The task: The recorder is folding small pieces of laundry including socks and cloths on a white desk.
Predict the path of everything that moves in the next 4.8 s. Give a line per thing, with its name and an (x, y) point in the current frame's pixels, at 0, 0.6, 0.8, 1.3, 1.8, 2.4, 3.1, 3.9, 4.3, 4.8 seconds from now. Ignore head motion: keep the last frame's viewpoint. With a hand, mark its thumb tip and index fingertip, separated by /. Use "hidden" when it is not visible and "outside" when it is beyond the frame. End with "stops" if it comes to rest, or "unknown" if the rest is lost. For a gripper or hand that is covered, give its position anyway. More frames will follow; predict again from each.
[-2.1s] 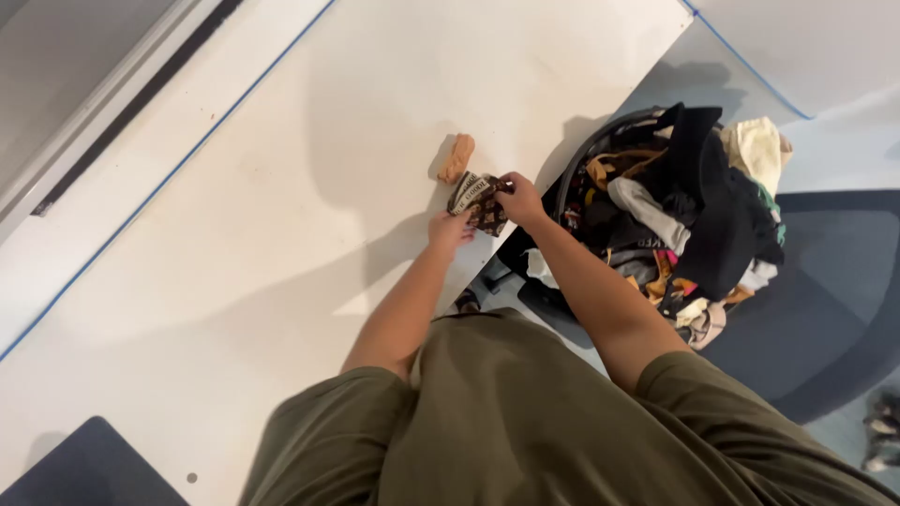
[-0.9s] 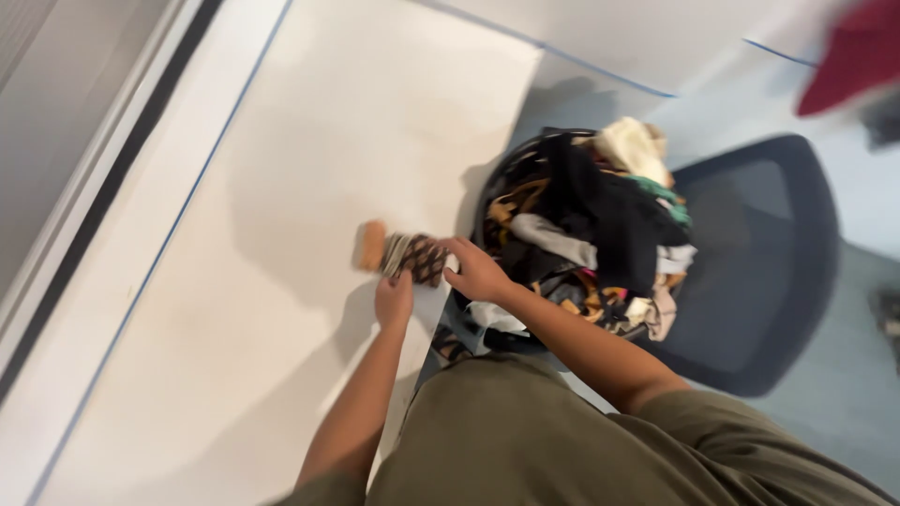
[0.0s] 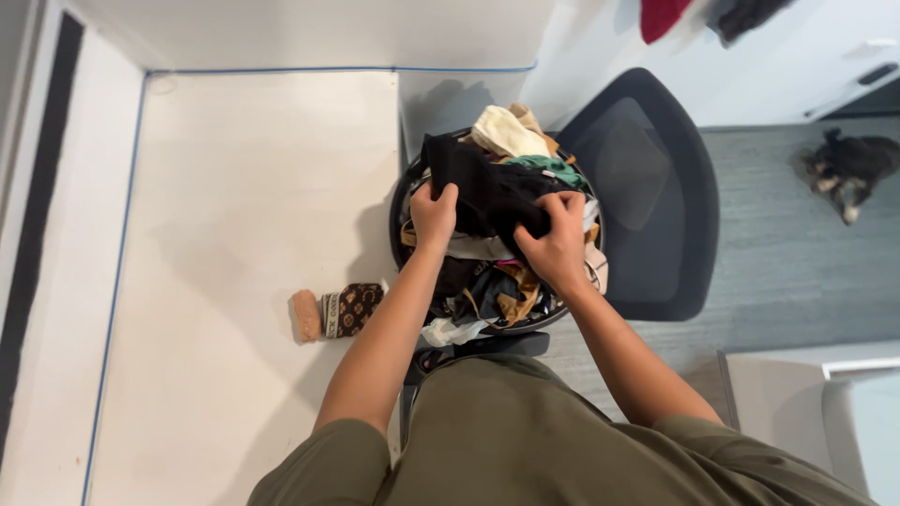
black bra: (488, 194) (282, 352) (284, 421) (263, 474) (228, 462) (285, 482) (260, 496) (242, 499) (259, 426) (234, 361)
left hand: (450, 188)/(449, 199) (227, 374)/(219, 367) (248, 451)/(222, 440) outside outside outside outside outside (291, 470)/(248, 464) (208, 375)/(219, 357)
right hand: (519, 225)/(535, 206) (324, 363)/(322, 359) (278, 391)/(273, 403) (250, 470)/(236, 466) outside (270, 462)/(306, 432) (271, 493)/(250, 504) (267, 463)/(279, 443) (264, 405)/(255, 398) (240, 338)/(234, 339)

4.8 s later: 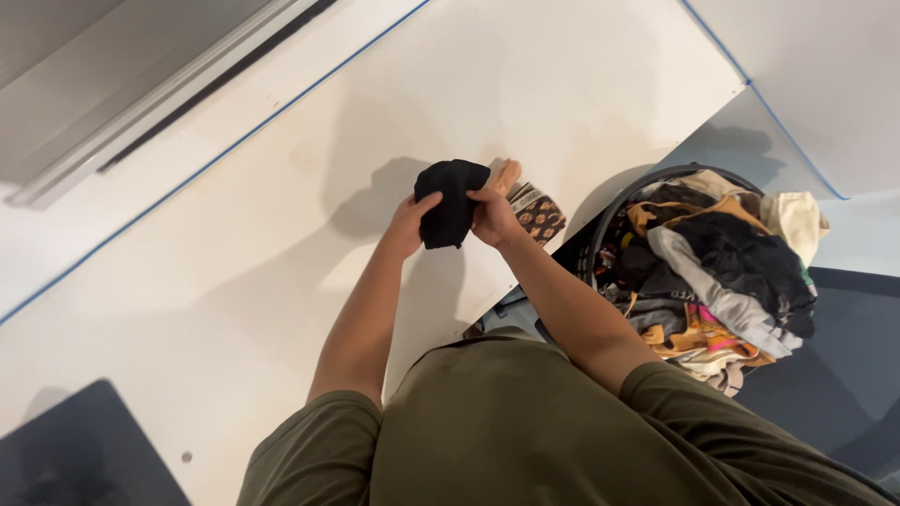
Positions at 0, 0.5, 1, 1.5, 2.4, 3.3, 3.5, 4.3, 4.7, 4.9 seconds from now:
brown patterned boxer briefs: (537, 215) (537, 215) (537, 215) (496, 212) (538, 234) stops
black bra: (449, 201) (450, 157) (461, 152) (466, 144) (486, 177) stops
black underwear: (744, 264) (744, 264) (744, 264) (744, 264) (712, 286) (657, 243) (575, 204) (417, 270) (392, 267) (398, 272)
left hand: (437, 194)/(442, 187) (443, 151)/(444, 145) (450, 145)/(430, 133) (458, 175)/(463, 144) (725, 312)/(746, 284) (659, 233)/(659, 218) (569, 194)/(557, 189) (408, 273)/(410, 259) (365, 292)/(346, 302) (344, 297)/(333, 312)
right hand: (469, 191)/(463, 186) (494, 151)/(507, 143) (479, 177)/(500, 150) (503, 185)/(510, 171) (787, 333)/(833, 335) (769, 285)/(782, 284) (672, 240)/(681, 232) (430, 272)/(424, 263) (410, 264)/(407, 255) (413, 243)/(431, 252)

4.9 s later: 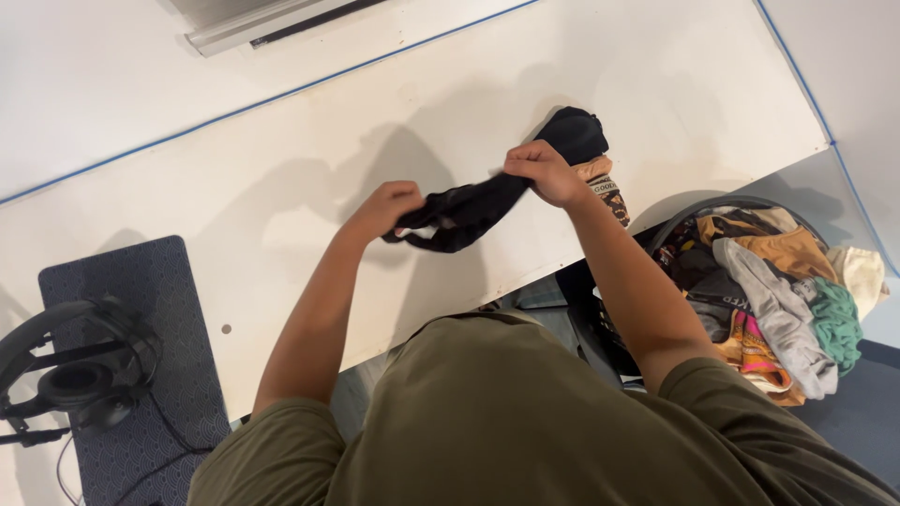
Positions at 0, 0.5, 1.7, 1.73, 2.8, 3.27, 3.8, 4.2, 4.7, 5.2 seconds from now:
black underwear: (458, 215) (444, 201) (459, 228) (458, 219) (432, 181) (436, 202) (427, 187) (419, 170) (428, 179) (429, 200)
left hand: (424, 200)/(408, 211) (394, 201)/(379, 179) (399, 241)/(400, 238) (390, 234)/(392, 230) (321, 172)/(330, 165) (356, 197)/(347, 201) (341, 194)/(332, 199) (324, 157)/(319, 141) (365, 223)/(358, 197) (383, 251)/(388, 231)
right hand: (506, 167)/(518, 183) (501, 235)/(494, 224) (517, 186)/(513, 180) (522, 182)/(518, 176) (516, 149)/(508, 158) (528, 142)/(519, 151) (538, 161)/(540, 161) (521, 126)/(521, 121) (502, 209)/(509, 193) (486, 245)/(479, 231)

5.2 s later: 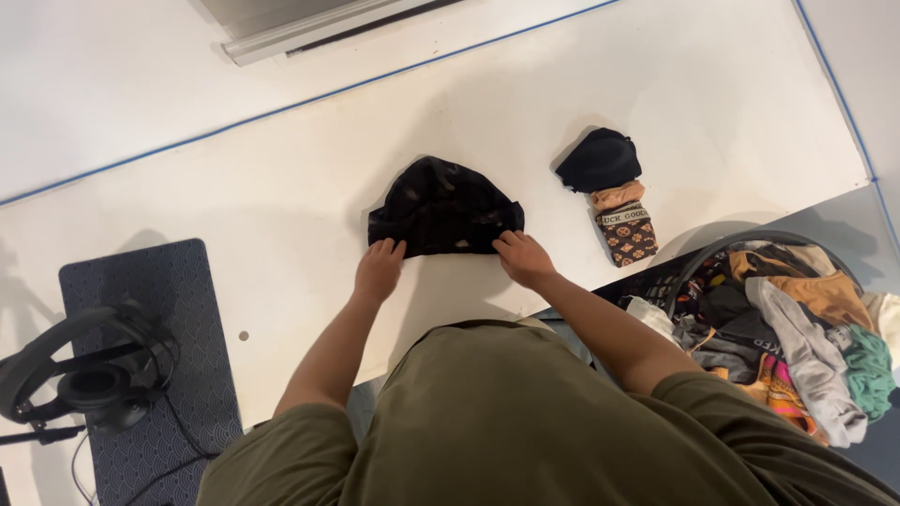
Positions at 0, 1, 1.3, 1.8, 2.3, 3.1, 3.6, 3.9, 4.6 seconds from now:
black underwear: (444, 211) (445, 231) (452, 167) (486, 223) (482, 233) (435, 229) (468, 216) (462, 197) (457, 218)
left hand: (398, 260)/(404, 241) (364, 203)/(377, 205) (358, 184)/(365, 180) (434, 251)/(427, 229) (452, 204)/(469, 200) (385, 182)/(391, 174) (442, 225)/(453, 240) (400, 194)/(413, 195) (445, 198)/(452, 192)
right hand: (500, 258)/(494, 244) (524, 185)/(521, 183) (550, 150)/(552, 140) (525, 169)/(523, 169) (512, 191)/(524, 190) (479, 254)/(477, 256) (480, 175)/(472, 186) (532, 165)/(528, 170) (469, 213)/(473, 206)

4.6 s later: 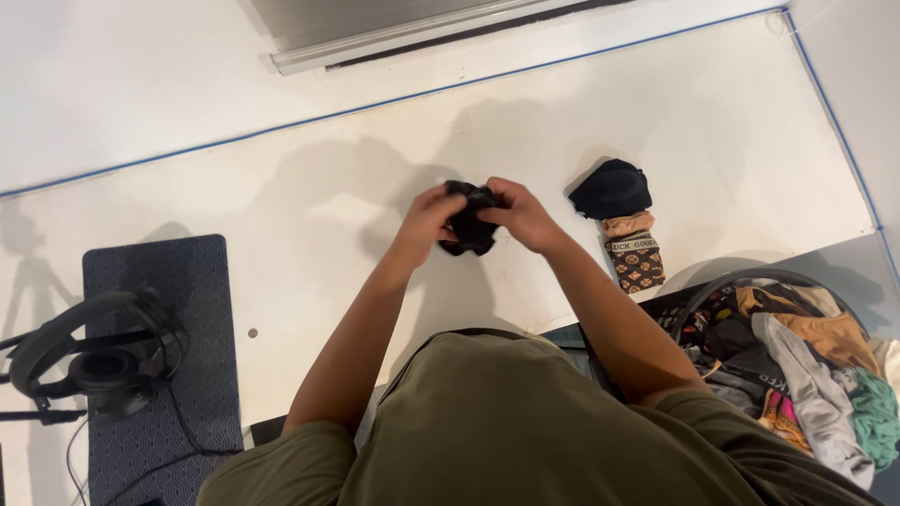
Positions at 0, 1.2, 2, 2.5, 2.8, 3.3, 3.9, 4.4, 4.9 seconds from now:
black underwear: (470, 219) (460, 217) (434, 226) (423, 228) (442, 246) (454, 154) (463, 223) (447, 250) (453, 162)
left hand: (460, 199)/(465, 194) (368, 183)/(363, 175) (448, 181)/(454, 155) (364, 198)/(349, 173) (364, 256)/(352, 247) (370, 179)/(382, 165) (407, 220)/(416, 200) (344, 234)/(344, 222) (374, 202)/(367, 195)
right hand: (481, 215)/(486, 209) (529, 209)/(539, 217) (451, 216)/(458, 190) (486, 206)/(485, 187) (540, 231)/(533, 231) (540, 185)/(541, 171) (493, 256)/(502, 256) (561, 212)/(571, 223) (543, 191)/(552, 187)

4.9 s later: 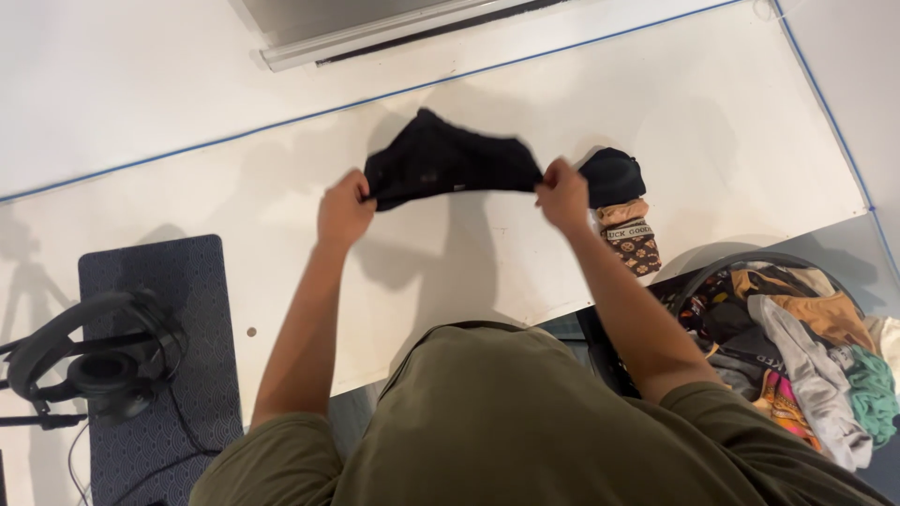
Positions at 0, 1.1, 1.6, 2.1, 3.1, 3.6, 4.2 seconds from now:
black underwear: (449, 159) (434, 228) (435, 225) (441, 226) (447, 227) (447, 229) (443, 233)
left hand: (370, 201)/(363, 194) (428, 287)/(435, 252) (420, 299)/(434, 261) (398, 288)/(405, 277) (396, 262)/(396, 257) (389, 249)/(386, 248) (416, 287)/(421, 259)
right hand: (540, 186)/(549, 182) (447, 199)/(450, 200) (455, 167)/(459, 163) (490, 269)/(483, 258) (511, 233)/(506, 229) (509, 228)/(511, 223) (482, 266)/(477, 252)

